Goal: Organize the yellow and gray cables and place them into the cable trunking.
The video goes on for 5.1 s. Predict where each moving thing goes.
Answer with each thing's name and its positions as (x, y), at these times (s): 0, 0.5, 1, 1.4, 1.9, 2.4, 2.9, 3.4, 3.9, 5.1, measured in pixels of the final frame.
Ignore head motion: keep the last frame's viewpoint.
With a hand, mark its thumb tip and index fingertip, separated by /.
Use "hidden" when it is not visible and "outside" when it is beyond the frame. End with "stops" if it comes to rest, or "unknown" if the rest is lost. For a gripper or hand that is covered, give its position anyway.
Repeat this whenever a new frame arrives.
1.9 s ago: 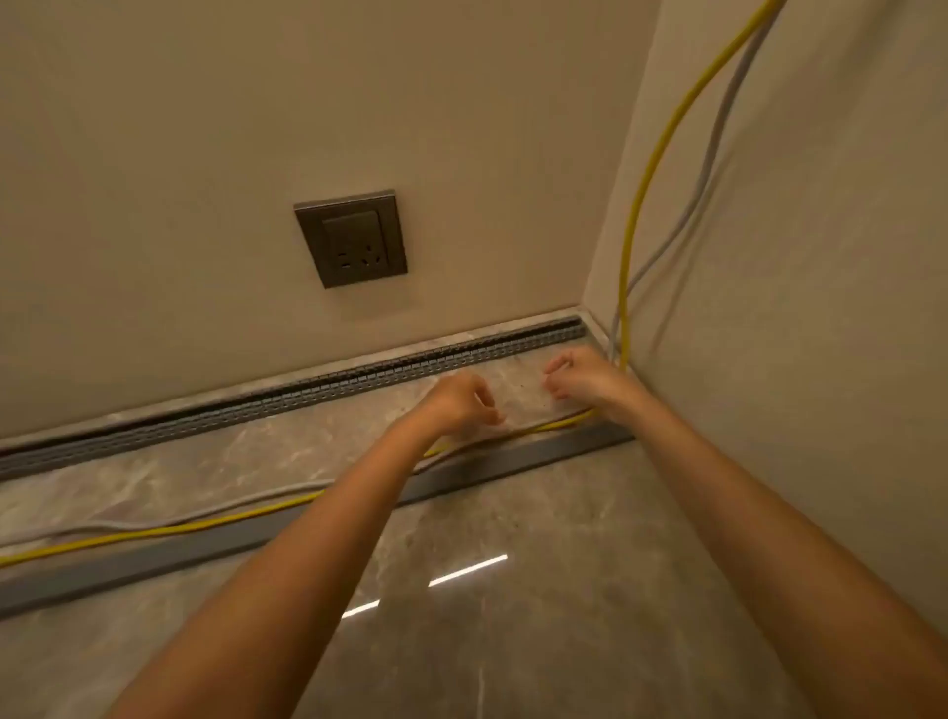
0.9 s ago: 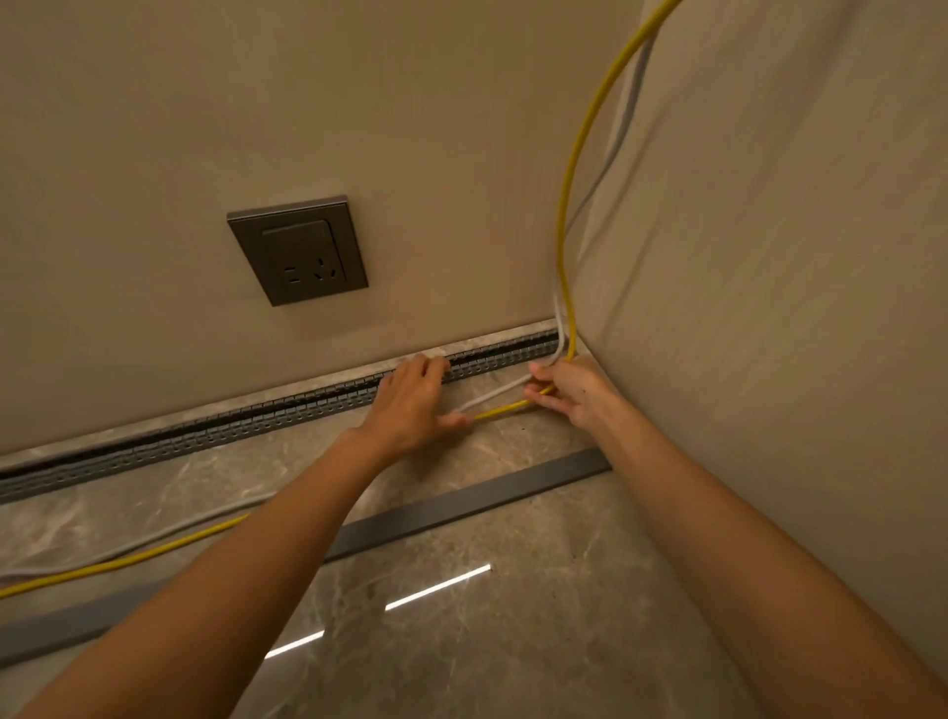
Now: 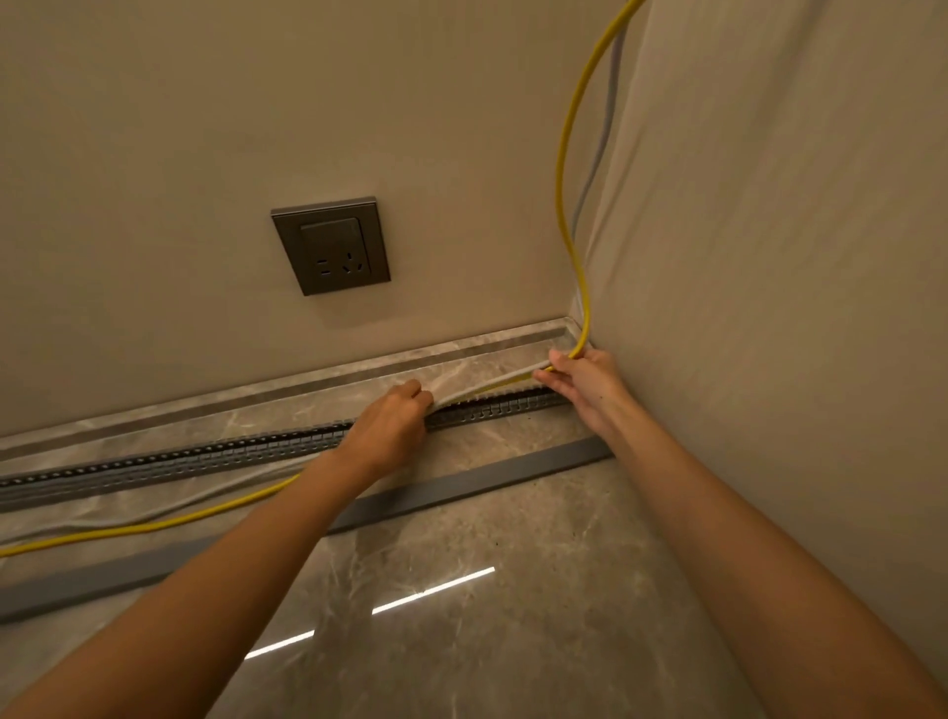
yellow and gray cables: (481, 390) (472, 394) (452, 403) (454, 405) (454, 410) (465, 411) (452, 412) (364, 430) (306, 435) (316, 438)
gray slotted cable trunking: (267, 449) (267, 449) (263, 451) (266, 450) (259, 454) (261, 457) (256, 457) (183, 460) (142, 470) (132, 473)
left hand: (420, 409)/(424, 404) (412, 400)/(416, 393) (409, 408)/(403, 399) (398, 445)/(411, 428) (392, 479)/(406, 452) (428, 409)/(436, 391) (405, 423)/(413, 395) (303, 445)/(301, 422) (277, 452)/(275, 433) (282, 445)/(292, 425)
right hand: (550, 354)/(553, 355) (560, 364)/(564, 363) (552, 383)/(566, 386) (552, 384)/(554, 388) (552, 379)/(574, 386) (564, 383)/(566, 388) (558, 386)/(569, 394) (431, 416)/(422, 403) (340, 427)/(342, 421) (355, 440)/(350, 436)

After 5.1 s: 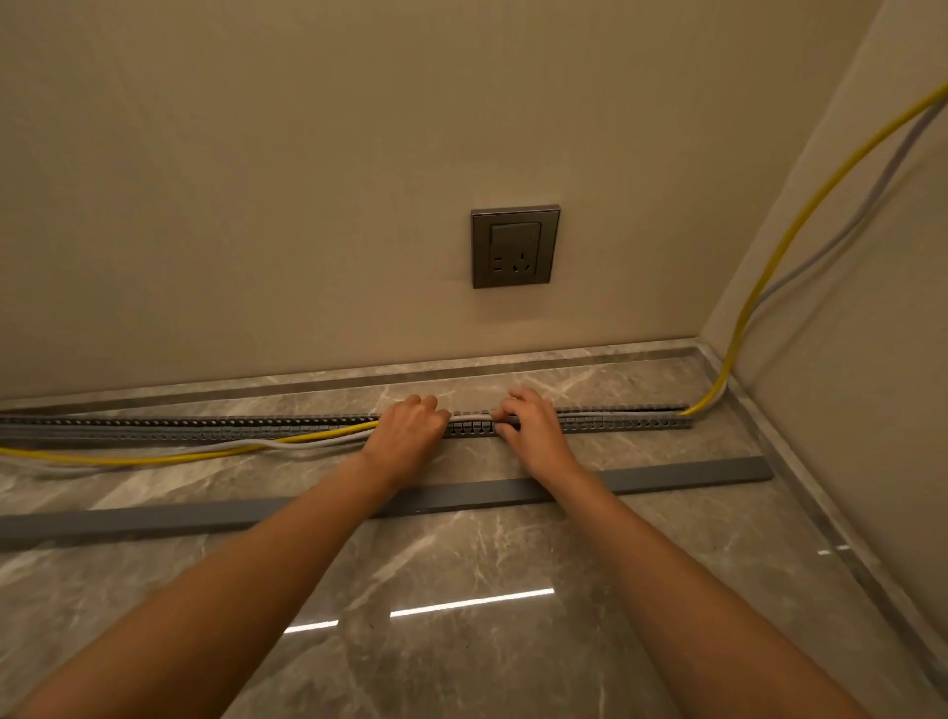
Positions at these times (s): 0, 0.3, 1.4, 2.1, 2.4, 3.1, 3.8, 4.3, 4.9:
yellow and gray cables: (467, 418) (472, 418) (461, 423) (436, 420) (341, 427) (302, 429) (325, 437) (347, 439) (334, 436)
gray slotted cable trunking: (304, 427) (308, 427) (401, 430) (305, 428) (317, 432) (275, 442) (308, 442) (321, 443) (309, 440)
left hand: (438, 420)/(443, 404) (444, 420)/(445, 405) (533, 423)/(533, 414) (401, 431)/(390, 413) (276, 494)/(290, 457) (246, 426)/(266, 403) (275, 460)/(291, 428) (297, 442)/(298, 443) (266, 440)/(280, 422)
right hand: (498, 426)/(492, 422) (508, 439)/(496, 420) (610, 434)/(589, 410) (504, 424)/(491, 410) (385, 424)/(371, 404) (353, 435)/(349, 431) (353, 446)/(365, 428) (421, 458)/(431, 427) (393, 456)/(399, 433)

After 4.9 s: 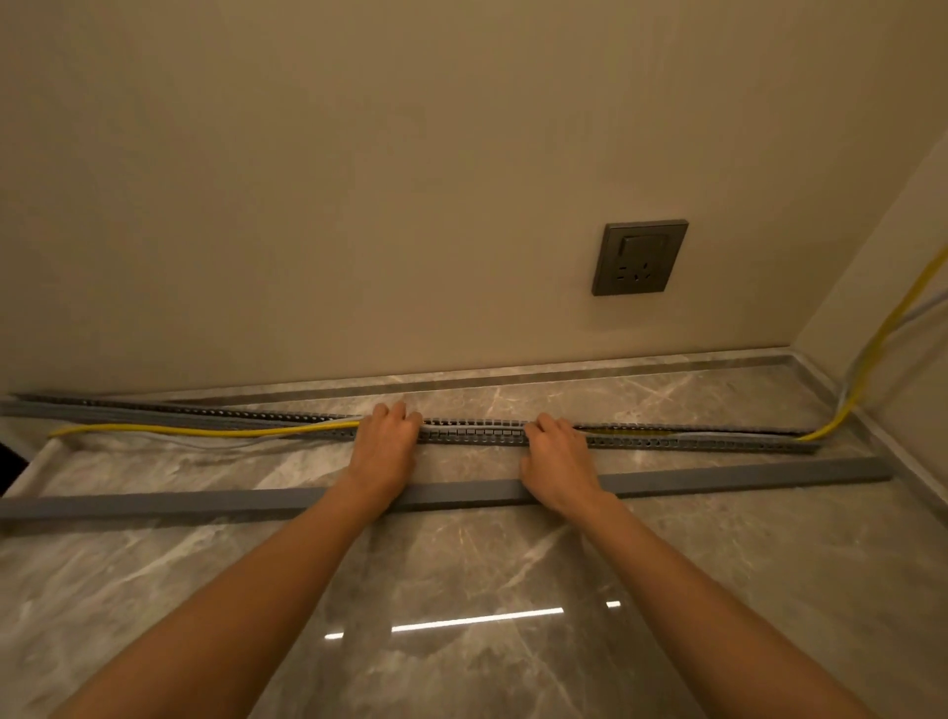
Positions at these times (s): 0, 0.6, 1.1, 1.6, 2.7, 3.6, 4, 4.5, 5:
yellow and gray cables: (467, 430) (448, 431) (350, 421) (352, 421) (356, 424) (335, 428) (269, 420) (246, 415) (249, 418)
gray slotted cable trunking: (444, 433) (441, 433) (431, 431) (430, 430) (436, 432) (431, 434) (402, 434) (375, 431) (368, 432)
left hand: (406, 431)/(413, 416) (402, 422)/(416, 413) (295, 418)/(302, 411) (297, 419)/(303, 412) (306, 407)/(323, 405) (278, 412)/(297, 398) (227, 413)/(227, 410) (212, 414)/(212, 407) (182, 453)/(186, 440)
right hand: (527, 448)/(526, 428) (502, 439)/(502, 421) (378, 430)/(369, 410) (377, 424)/(367, 414) (380, 439)/(370, 412) (370, 448)/(373, 425) (282, 440)/(277, 407) (264, 421)/(259, 418) (280, 418)/(272, 410)

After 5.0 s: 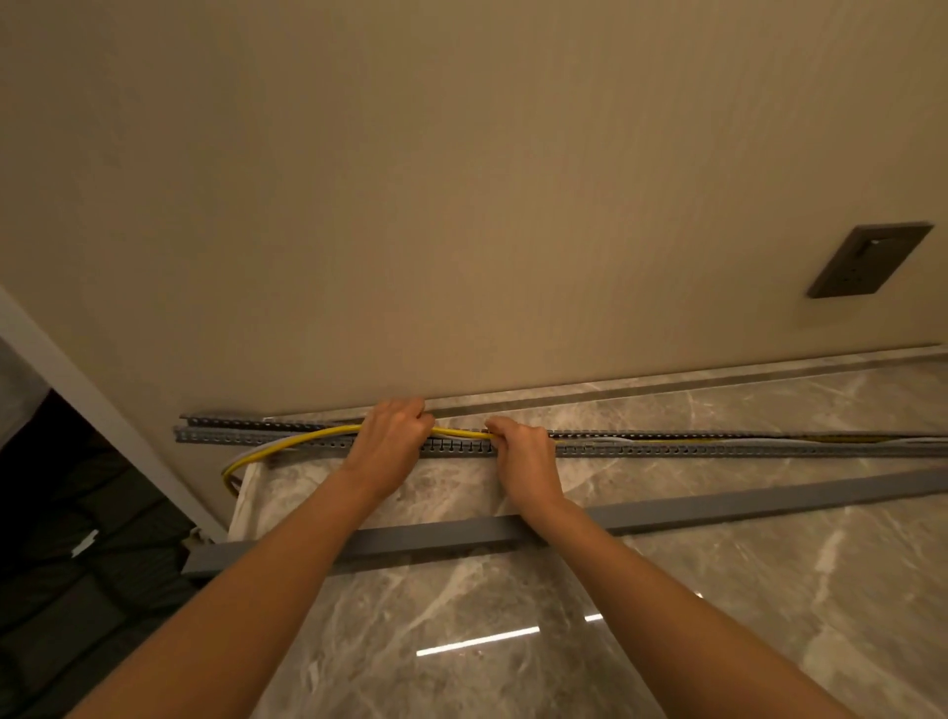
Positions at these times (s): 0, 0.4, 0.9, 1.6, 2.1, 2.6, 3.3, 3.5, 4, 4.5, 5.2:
yellow and gray cables: (467, 434) (474, 442) (477, 443) (503, 442) (387, 435) (314, 442) (308, 467) (303, 475) (280, 468) (289, 468) (306, 470)
gray slotted cable trunking: (619, 446) (633, 446) (648, 445) (653, 446) (601, 450) (548, 454) (539, 471) (541, 476) (537, 478) (540, 478) (547, 483)
left hand: (392, 475)/(406, 461) (420, 483)/(423, 467) (437, 448)/(431, 431) (447, 454)/(442, 437) (305, 444)/(311, 429) (251, 448)/(245, 449) (235, 507)/(230, 516) (213, 515)/(212, 505) (128, 484)/(145, 476) (132, 469)/(137, 488) (213, 460)/(211, 464)
right hand: (505, 434)/(484, 425) (501, 451)/(487, 437) (502, 470)/(491, 445) (558, 464)/(547, 429) (437, 460)/(426, 423) (343, 454)/(339, 420) (339, 462)/(343, 458) (339, 464)/(344, 462) (339, 464)/(341, 478) stops

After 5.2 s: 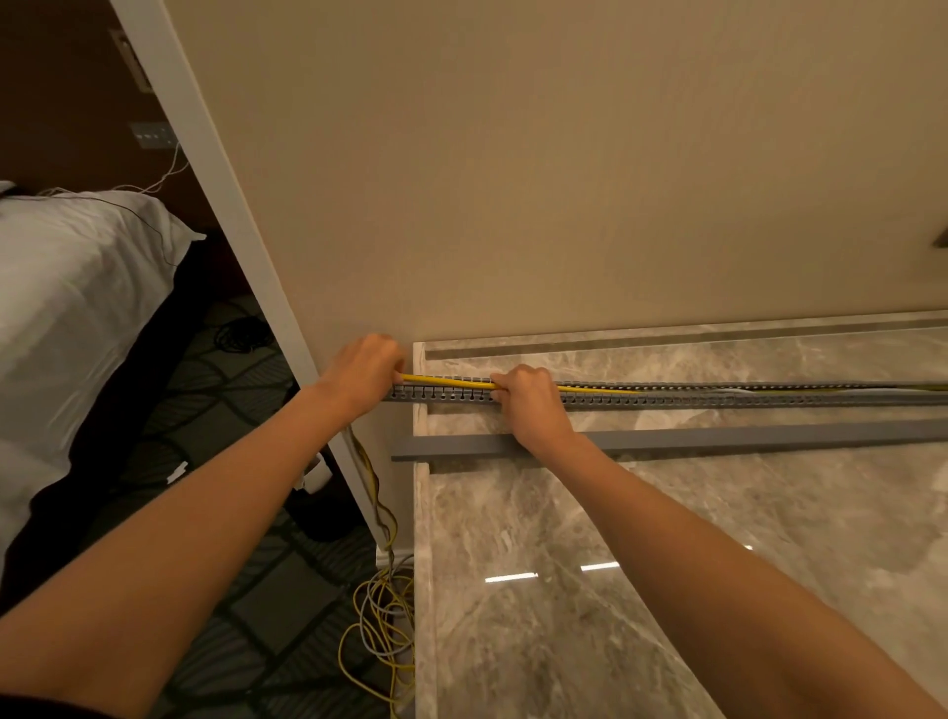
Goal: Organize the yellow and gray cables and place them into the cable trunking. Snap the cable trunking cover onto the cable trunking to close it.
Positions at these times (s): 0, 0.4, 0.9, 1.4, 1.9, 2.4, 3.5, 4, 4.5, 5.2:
yellow and gray cables: (471, 384) (482, 386) (509, 393) (611, 396) (747, 398) (863, 395) outside outside outside outside
gray slotted cable trunking: (704, 397) (709, 396) (721, 400) (744, 400) (748, 402) (797, 399) outside outside outside outside
left hand: (397, 370)/(391, 375) (409, 378)/(413, 365) (430, 389)/(432, 381) (523, 380)/(525, 379) (611, 399)/(596, 387) (688, 402)/(687, 392) outside outside outside outside
right hand: (501, 382)/(498, 390) (517, 396)/(496, 371) (532, 406)/(516, 391) (614, 413)/(595, 383) (719, 414)/(695, 385) (777, 417)/(751, 384) outside outside outside outside

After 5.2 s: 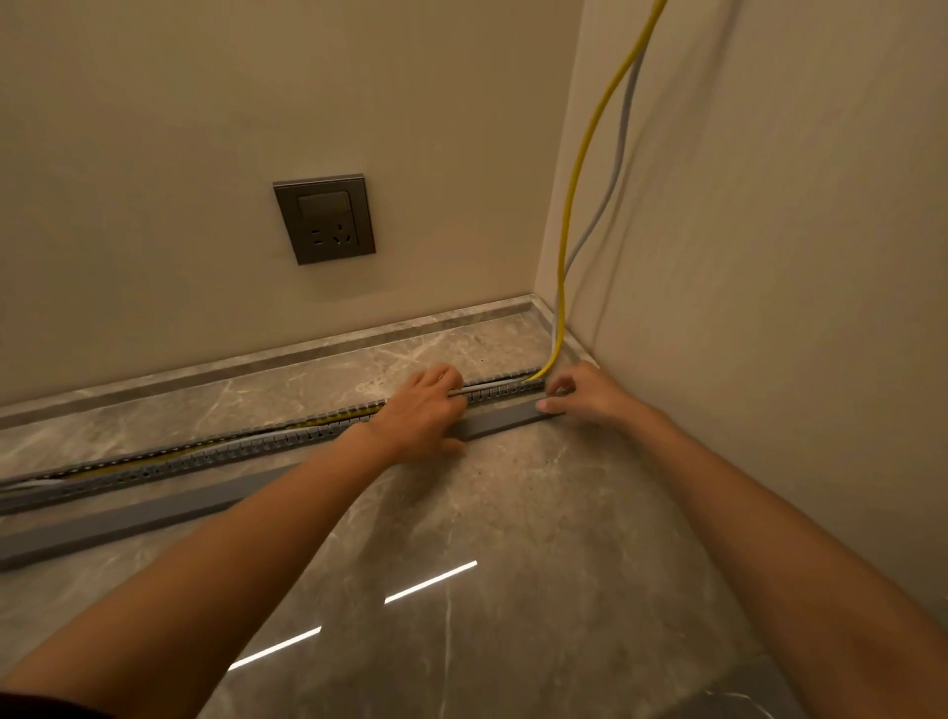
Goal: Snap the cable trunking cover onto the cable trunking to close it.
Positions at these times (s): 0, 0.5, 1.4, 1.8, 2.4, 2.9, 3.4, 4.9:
gray slotted cable trunking: (274, 440) (274, 440) (274, 440) (274, 440) (285, 436) (285, 439) (292, 441) (299, 445)
gray trunking cover strip: (244, 489) (260, 463) (271, 451) (264, 446) (269, 451) (274, 456) stops
left hand: (472, 437)/(461, 404) (450, 424)/(449, 405) (436, 410)/(432, 401) (437, 411)/(433, 396) (455, 400)/(455, 390) (455, 409)/(456, 388) (484, 413)/(477, 387) (476, 423)/(466, 402)
right hand: (537, 407)/(544, 401) (531, 412)/(528, 394) (535, 412)/(526, 373) (528, 395)/(531, 372) (519, 400)/(526, 380) (521, 413)/(527, 385) (527, 409)/(530, 386) (527, 417)/(531, 396)

